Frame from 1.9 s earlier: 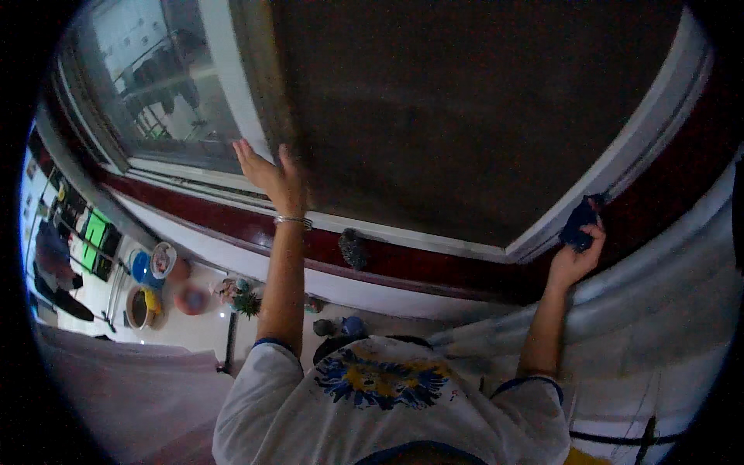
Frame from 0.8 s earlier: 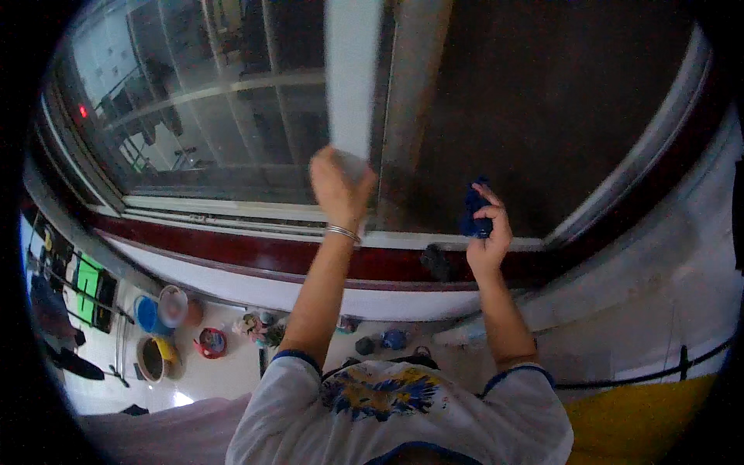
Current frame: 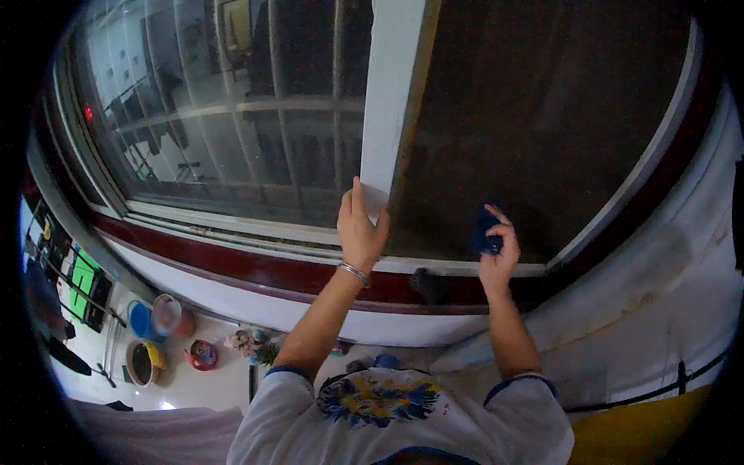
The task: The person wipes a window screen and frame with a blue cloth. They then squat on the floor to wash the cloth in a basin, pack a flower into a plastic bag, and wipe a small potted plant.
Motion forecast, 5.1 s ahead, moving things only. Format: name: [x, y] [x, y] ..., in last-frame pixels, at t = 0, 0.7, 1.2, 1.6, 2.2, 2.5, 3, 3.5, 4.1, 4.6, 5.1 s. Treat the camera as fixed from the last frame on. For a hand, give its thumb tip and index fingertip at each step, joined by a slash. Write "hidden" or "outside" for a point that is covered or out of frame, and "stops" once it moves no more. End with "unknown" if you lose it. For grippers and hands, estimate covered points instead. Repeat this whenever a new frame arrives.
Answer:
blue cloth: [487, 230] [477, 219] [484, 226] [451, 244] [403, 211] [398, 205] [387, 182] [284, 168] [252, 45] [283, 161] [310, 253]
white-framed mesh window screen: [529, 128] [525, 148] [522, 105] stops
sliding glass window with latch: [227, 110] [227, 110] [227, 110] [227, 110] [223, 85] [234, 71] [193, 62] [173, 111] stops
left hand: [382, 209]/[357, 178] [391, 211]/[377, 179] [374, 39]/[375, 33] [389, 5]/[378, 17] [399, 17]/[383, 30] [397, 9]/[383, 15] [327, 8]/[315, 18] [229, 47]/[230, 76] [203, 188]/[208, 211] [256, 244]/[255, 262] [259, 260]/[259, 278]
right hand: [491, 238]/[491, 234] [480, 224]/[482, 219] [486, 235]/[488, 230] [451, 258]/[455, 249] [406, 230]/[403, 219] [401, 226]/[400, 211] [382, 197]/[385, 186] [287, 188]/[284, 183] [259, 51]/[252, 31] [288, 179]/[281, 173] [319, 271]/[318, 268]

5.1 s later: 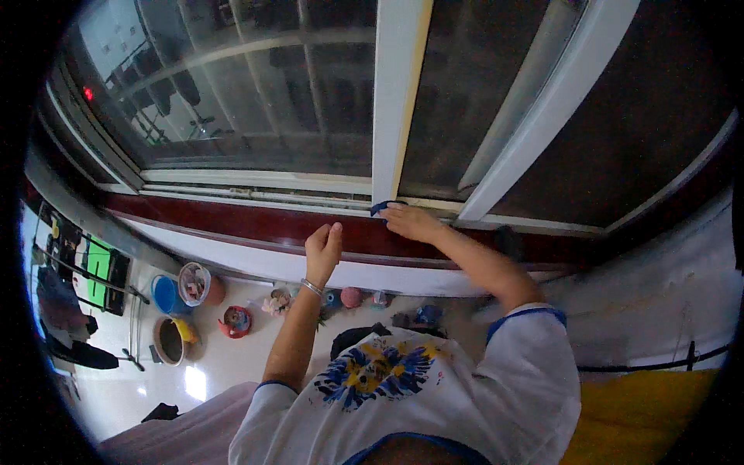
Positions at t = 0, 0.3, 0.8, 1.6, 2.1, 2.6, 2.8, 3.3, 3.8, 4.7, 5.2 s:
blue cloth: [382, 209] [387, 154] outside [415, 28] [405, 111] [391, 220] [411, 218] hidden hidden [422, 208] [439, 247]
sliding glass window with latch: [232, 81] [232, 81] [232, 81] [232, 81] [232, 81] [232, 81] [232, 81] [232, 81] [232, 81] [232, 81] [250, 70]
left hand: [338, 225]/[337, 246] [346, 226]/[345, 245] [367, 173]/[360, 192] [320, 160]/[318, 181] [348, 165]/[346, 184] [387, 159]/[371, 122] [382, 159]/[371, 120] [385, 158]/[374, 122] [373, 157]/[368, 129] [379, 160]/[374, 128] [371, 165]/[371, 130]
right hand: [394, 228]/[391, 226] [404, 174]/[403, 171] unknown

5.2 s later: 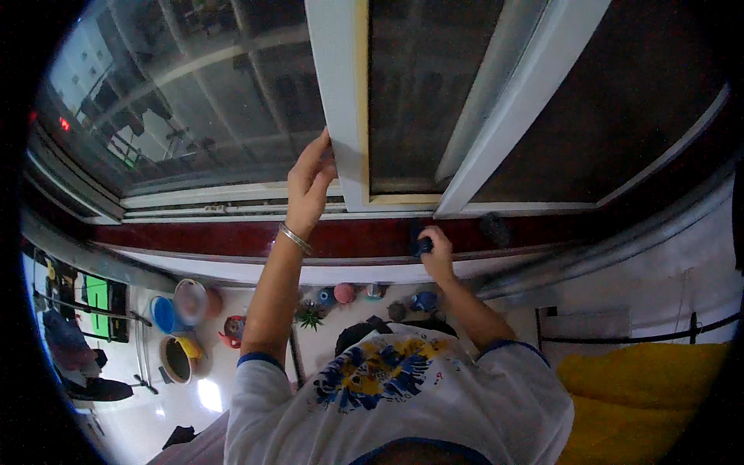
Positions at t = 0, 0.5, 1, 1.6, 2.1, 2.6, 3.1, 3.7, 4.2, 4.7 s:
blue cloth: [420, 239] [483, 234] [497, 230] [531, 235] [539, 77] [467, 202] [390, 225] [259, 234] [261, 229] [189, 240]
steel wool scrubber: [495, 229] hidden hidden [491, 220] [452, 255] [337, 290] [270, 316] [217, 308] [195, 328] [157, 308]
sliding glass window with latch: [192, 93] [286, 70] [294, 77] [269, 115] stops
left hand: [330, 170]/[326, 133] [425, 179]/[431, 130] [454, 192]/[448, 151] [497, 241]/[503, 228] [451, 265]/[455, 250] [345, 296]/[336, 284] [282, 320]/[268, 311] [226, 313]/[216, 309] [196, 331]/[192, 328] [151, 310]/[156, 299]
right hand: [424, 250]/[421, 238] [481, 253]/[488, 236] [497, 246]/[506, 233] [530, 244]/[537, 237] [542, 94]/[552, 97] [468, 208]/[468, 206] [396, 230]/[394, 218] [262, 236]/[257, 226] [263, 231]/[259, 221] [195, 241]/[188, 233]

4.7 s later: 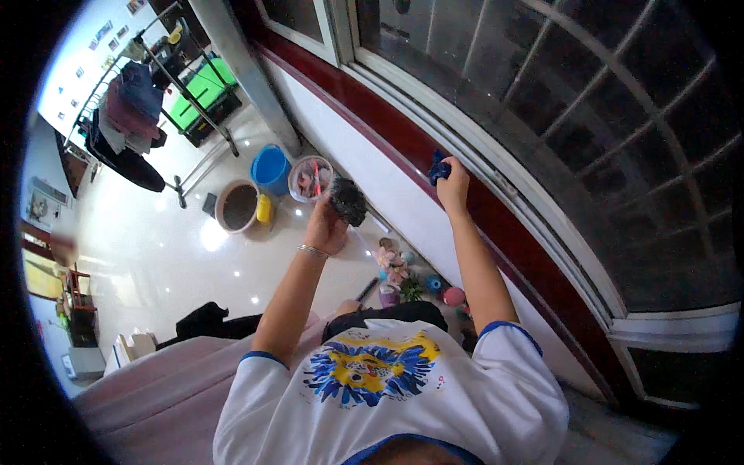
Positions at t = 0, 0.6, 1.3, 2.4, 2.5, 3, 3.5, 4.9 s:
blue cloth: [438, 167] outside outside [651, 73] [653, 100] [425, 166] [304, 173] [250, 209]
steel wool scrubber: [348, 201] [306, 87] [319, 42] [496, 148] [487, 150] [316, 156] [231, 200] [230, 216]
sliding glass window with latch: [581, 134] [581, 134] outside [686, 164] [690, 161] [622, 166] [622, 166] hidden
left hand: [328, 192]/[343, 184] [287, 82]/[303, 73] [305, 26]/[322, 30] [513, 129]/[516, 96] [499, 127]/[502, 106] [312, 139]/[325, 144] [225, 192]/[233, 190] [232, 218]/[227, 215]
right hand: [446, 175]/[445, 162] outside outside [670, 68]/[657, 56] [666, 93]/[655, 78] [443, 148]/[426, 144] [309, 163]/[303, 163] [248, 206]/[254, 204]

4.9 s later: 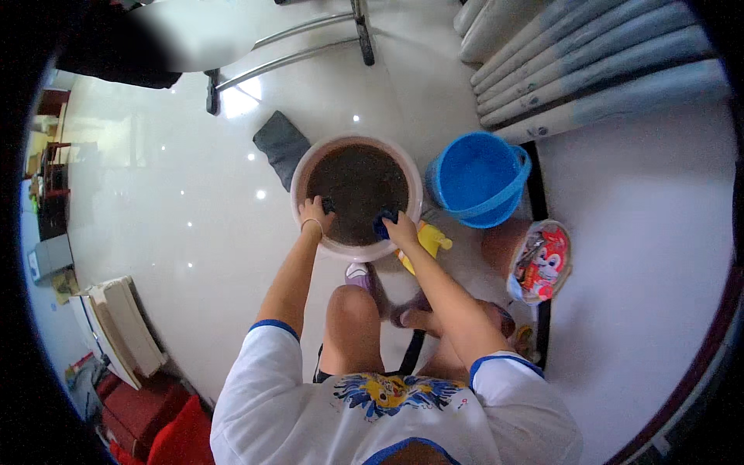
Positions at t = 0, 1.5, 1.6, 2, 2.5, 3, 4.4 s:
blue cloth: [384, 224] [380, 198] [381, 197] [370, 192] [368, 200] [356, 193] hidden
left hand: [331, 215]/[319, 200] [376, 200]/[374, 198] [378, 201]/[377, 199] [367, 190]/[359, 186] [368, 194]/[374, 190] [356, 174]/[360, 170] [440, 205]/[443, 198]
right hand: [385, 219]/[394, 214] [383, 185]/[379, 184] [384, 183]/[378, 182] [383, 190]/[382, 187] [375, 177]/[364, 184] [364, 179]/[361, 175] [468, 246]/[472, 234]

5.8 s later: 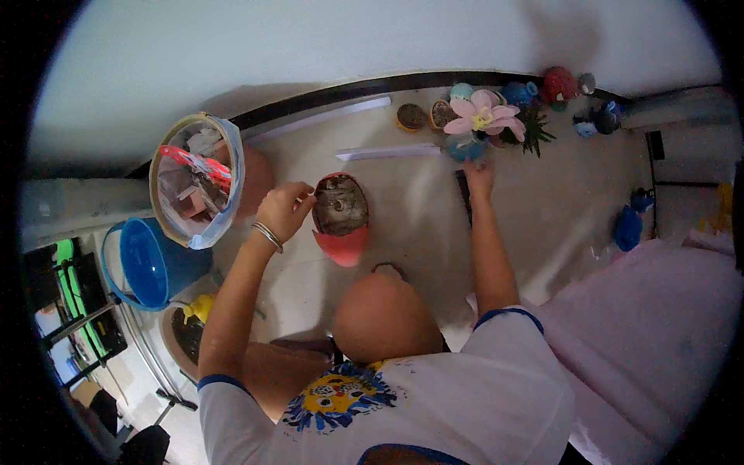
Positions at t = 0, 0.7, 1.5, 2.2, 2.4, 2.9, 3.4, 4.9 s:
pink artificial flowers in blue vase: [479, 123] [476, 140] [166, 217] [147, 279] stops
tan trash bin ring: [195, 179] [195, 179] [195, 179] [195, 179] [194, 180] [177, 180] [145, 220] [140, 313]
left hand: [313, 199]/[309, 192] [283, 215]/[278, 206] [188, 210]/[181, 211] [176, 208]/[174, 212] [175, 209]/[173, 211] [170, 210]/[169, 213] [168, 214]/[166, 211] [140, 332]/[141, 320]
right hand: [467, 157]/[479, 156] [466, 147]/[477, 132] [216, 175]/[210, 164] [245, 138]/[249, 127] [244, 137]/[247, 128] [208, 146]/[208, 124] [151, 231]/[142, 215] [210, 158]/[209, 152]

